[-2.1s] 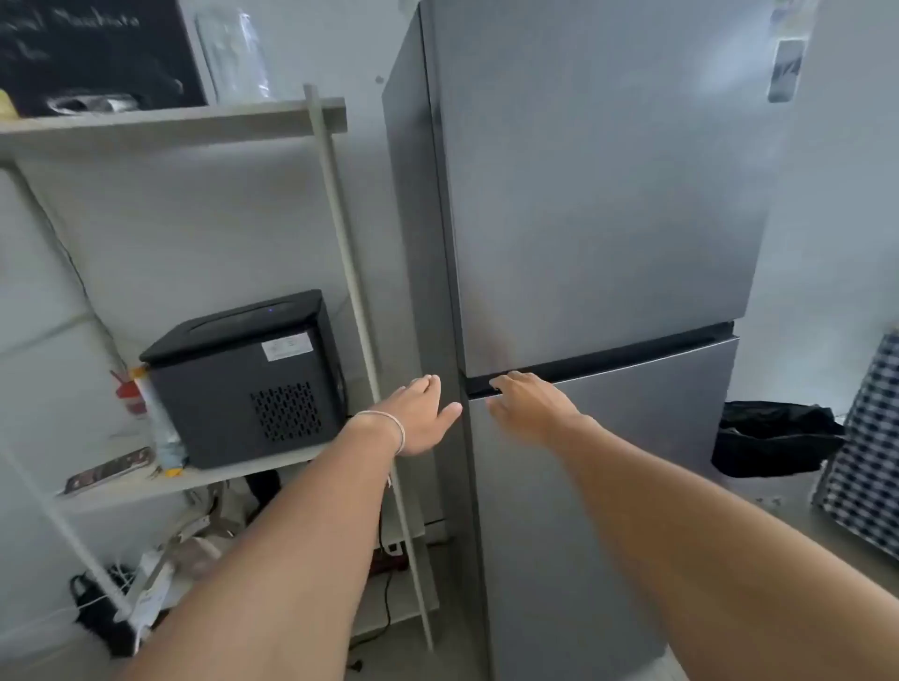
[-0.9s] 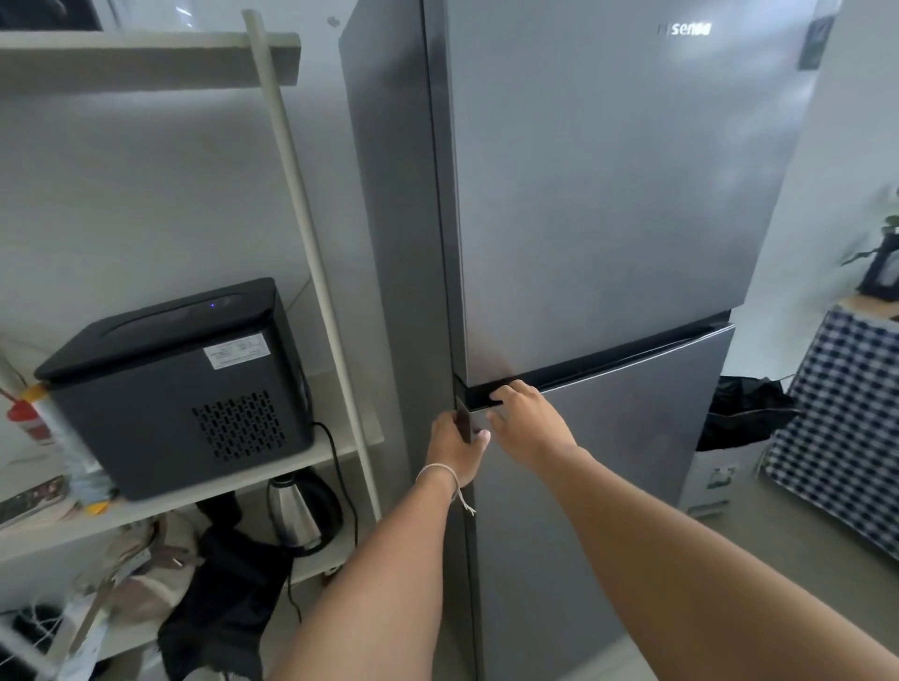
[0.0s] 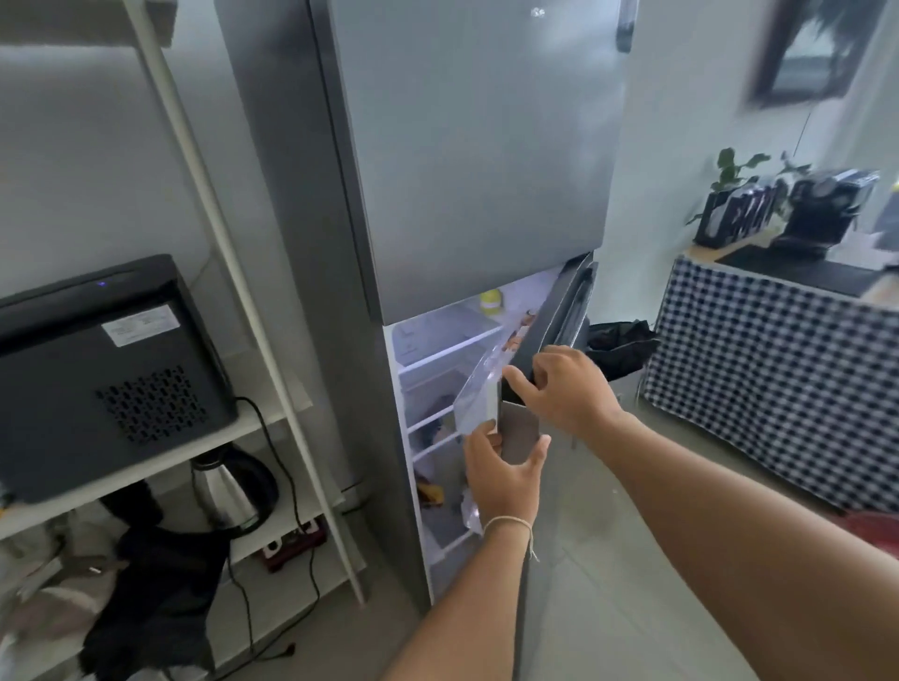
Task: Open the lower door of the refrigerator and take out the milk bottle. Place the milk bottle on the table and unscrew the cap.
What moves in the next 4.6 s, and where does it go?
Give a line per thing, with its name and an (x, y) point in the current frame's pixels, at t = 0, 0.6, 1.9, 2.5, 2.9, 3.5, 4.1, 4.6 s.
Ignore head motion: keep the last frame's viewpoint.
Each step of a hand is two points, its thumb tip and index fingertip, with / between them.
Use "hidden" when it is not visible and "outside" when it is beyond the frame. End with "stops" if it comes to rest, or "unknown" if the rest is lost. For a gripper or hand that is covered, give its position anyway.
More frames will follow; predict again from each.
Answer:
gray lower refrigerator door: (541, 449) (644, 470) (678, 435) stops
white plastic milk bottle: hidden hidden (633, 528) (635, 538) (632, 539) (584, 536) (650, 476) outside
blue bottle cap: hidden hidden (640, 509) (646, 523) (638, 520) (590, 512) (664, 415) outside
left hand: (550, 434)/(503, 429) (750, 536)/(712, 504) (620, 514)/(615, 501) (631, 545)/(621, 517) (634, 543)/(623, 528) (589, 536)/(573, 525) (654, 473)/(633, 442) outside
right hand: (509, 367)/(552, 392) (807, 391)/(813, 386) (647, 544)/(657, 541) (639, 540)/(645, 551) (637, 540)/(645, 549) (590, 536)/(600, 542) (662, 467)/(680, 483) outside

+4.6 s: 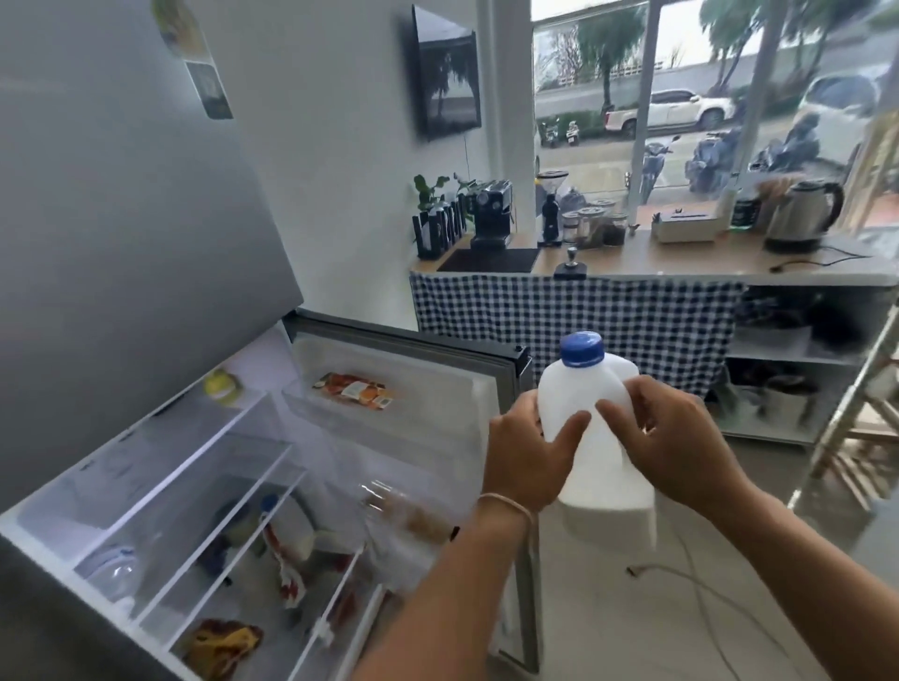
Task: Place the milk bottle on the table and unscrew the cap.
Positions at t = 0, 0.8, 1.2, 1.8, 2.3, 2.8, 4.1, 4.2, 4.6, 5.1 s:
gray lower refrigerator door: (421, 470) (433, 455) (401, 493) (256, 544) (151, 607) (151, 607) hidden hidden hidden hidden
white plastic milk bottle: (596, 447) (579, 398) (534, 437) (330, 546) (173, 569) (377, 481) outside hidden hidden hidden
blue bottle cap: (582, 348) (574, 337) (516, 373) (297, 466) (160, 483) (385, 417) hidden hidden hidden hidden
left hand: (589, 410)/(556, 399) (577, 378)/(555, 372) (529, 421)/(507, 409) (314, 523)/(299, 517) (158, 542)/(148, 544) (370, 470)/(364, 452) outside unknown
right hand: (595, 408)/(614, 413) (590, 373)/(599, 386) (542, 406)/(549, 413) (327, 504)/(346, 510) (182, 527)/(206, 539) (387, 464)/(396, 478) unknown

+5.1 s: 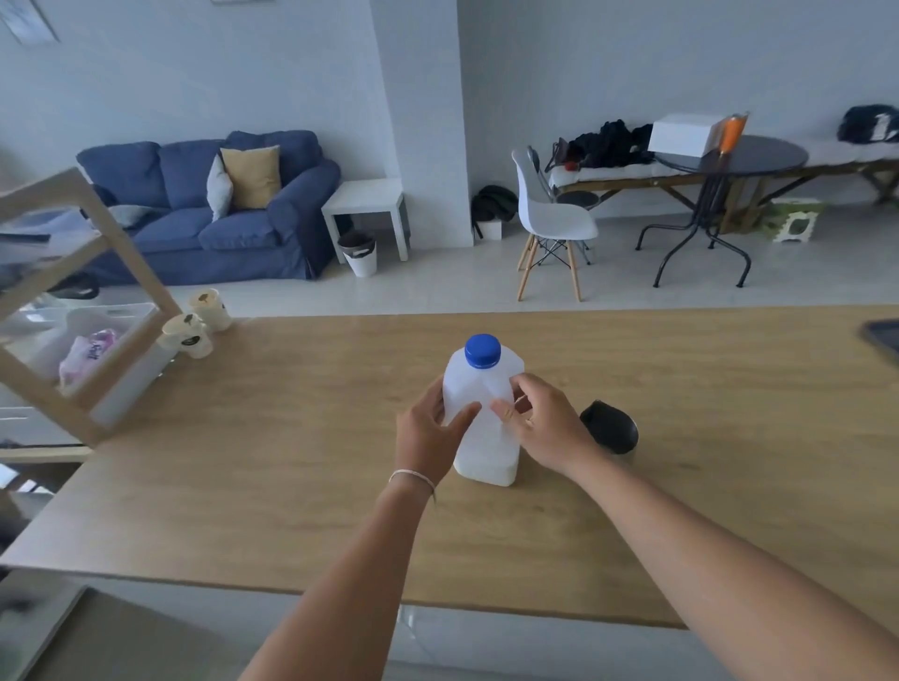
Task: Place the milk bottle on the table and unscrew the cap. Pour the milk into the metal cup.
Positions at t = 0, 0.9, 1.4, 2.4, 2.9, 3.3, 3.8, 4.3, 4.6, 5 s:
white plastic milk bottle: (485, 417) (477, 409) (475, 419) (483, 442) (482, 441) (482, 441) (482, 439) (488, 435) (495, 436) (498, 434)
blue bottle cap: (482, 351) (473, 347) (473, 355) (471, 370) (476, 372) (475, 370) (499, 347) (648, 377) (688, 470) (688, 475)
left hand: (476, 407)/(465, 382) (497, 404)/(486, 433) (495, 417)/(487, 439) (444, 391)/(438, 431) (442, 385)/(435, 423) (441, 385)/(435, 425) (439, 385)/(436, 426) (444, 386)/(442, 426) (447, 389)/(453, 431) (449, 387)/(456, 428)
right hand: (490, 399)/(504, 403) (450, 356)/(485, 344) (452, 367)/(480, 352) (450, 376)/(481, 363) (478, 385)/(454, 362) (445, 389)/(467, 364) (481, 356)/(480, 335) (635, 384)/(642, 365) (675, 473)/(691, 452) (705, 454)/(714, 440)

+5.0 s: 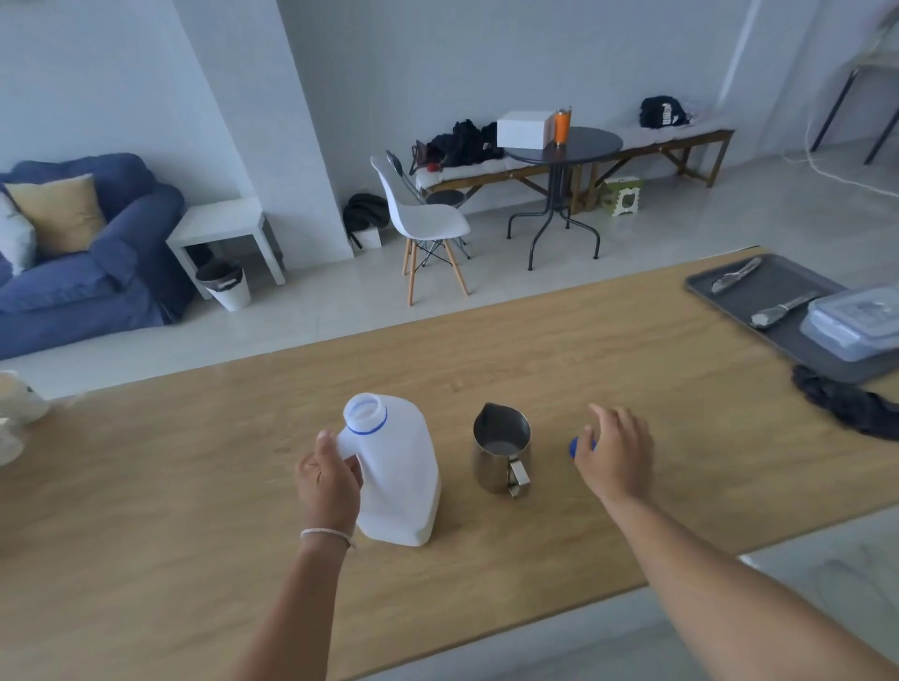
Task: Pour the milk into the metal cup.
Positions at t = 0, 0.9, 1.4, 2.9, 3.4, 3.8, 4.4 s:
white plastic milk bottle: (392, 470) (413, 481) (422, 492) (395, 487) (384, 476) (379, 471) (374, 467)
left hand: (328, 433)/(343, 480) (431, 387)/(399, 429) (447, 411)/(428, 435) (469, 408)/(437, 438) (472, 406)/(441, 432) (474, 404)/(441, 424) (473, 404)/(437, 425)
right hand: (590, 428)/(595, 412) (444, 464)/(428, 458) (480, 463)/(466, 458) (513, 473)/(516, 467) (509, 475)/(513, 467) stops

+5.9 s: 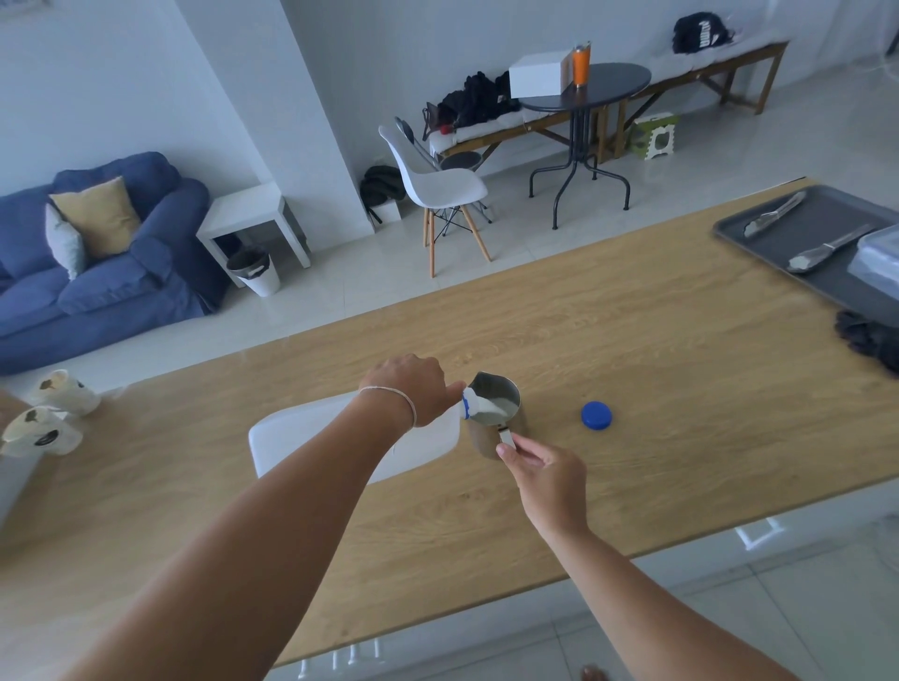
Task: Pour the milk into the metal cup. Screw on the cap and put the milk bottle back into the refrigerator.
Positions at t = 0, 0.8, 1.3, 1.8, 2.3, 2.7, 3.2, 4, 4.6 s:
white plastic milk bottle: (360, 438) (358, 436) (358, 432) (355, 427) (360, 423) (360, 421) (375, 448) (407, 429) (411, 425)
left hand: (461, 377)/(426, 397) (460, 376)/(426, 391) (461, 375)/(425, 389) (459, 373)/(424, 389) (465, 370)/(430, 384) (465, 368)/(431, 380) (462, 381)/(424, 411) (389, 368)/(371, 414) (355, 396)/(364, 444)
right hand: (502, 447)/(514, 432) (502, 447)/(514, 432) (502, 448)/(514, 433) (503, 449)/(514, 433) (502, 449)/(514, 434) (502, 448)/(514, 433) (502, 449)/(514, 433) (500, 444)/(508, 430) (582, 413)/(592, 397)

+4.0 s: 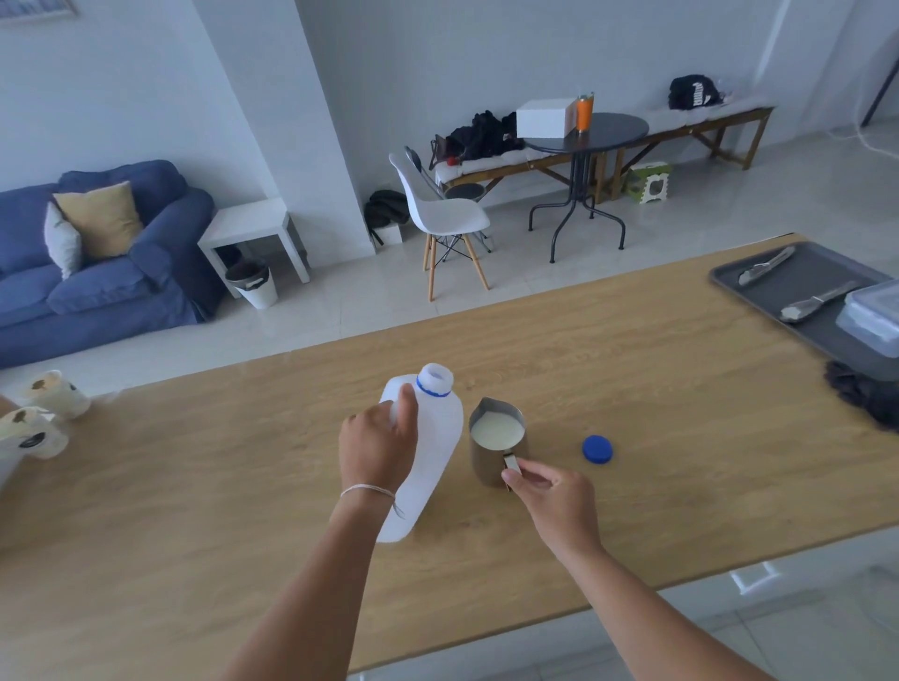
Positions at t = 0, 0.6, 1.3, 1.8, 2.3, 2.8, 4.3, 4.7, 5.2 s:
white plastic milk bottle: (419, 452) (421, 448) (397, 457) (383, 465) (380, 462) (377, 464) (271, 524) outside hidden
blue bottle cap: (597, 449) (596, 444) (392, 356) (353, 400) (345, 391) (343, 397) (259, 453) outside hidden
left hand: (404, 390)/(384, 435) (369, 415)/(373, 465) (344, 413)/(348, 463) (334, 414)/(340, 465) (331, 409)/(336, 461) (329, 414)/(333, 462) (251, 500)/(251, 514) outside unknown
right hand: (506, 472)/(513, 459) (583, 446)/(594, 430) (387, 376)/(388, 336) (352, 412)/(342, 387) (327, 413)/(351, 386) (315, 418)/(321, 367) (256, 510)/(260, 439) outside unknown

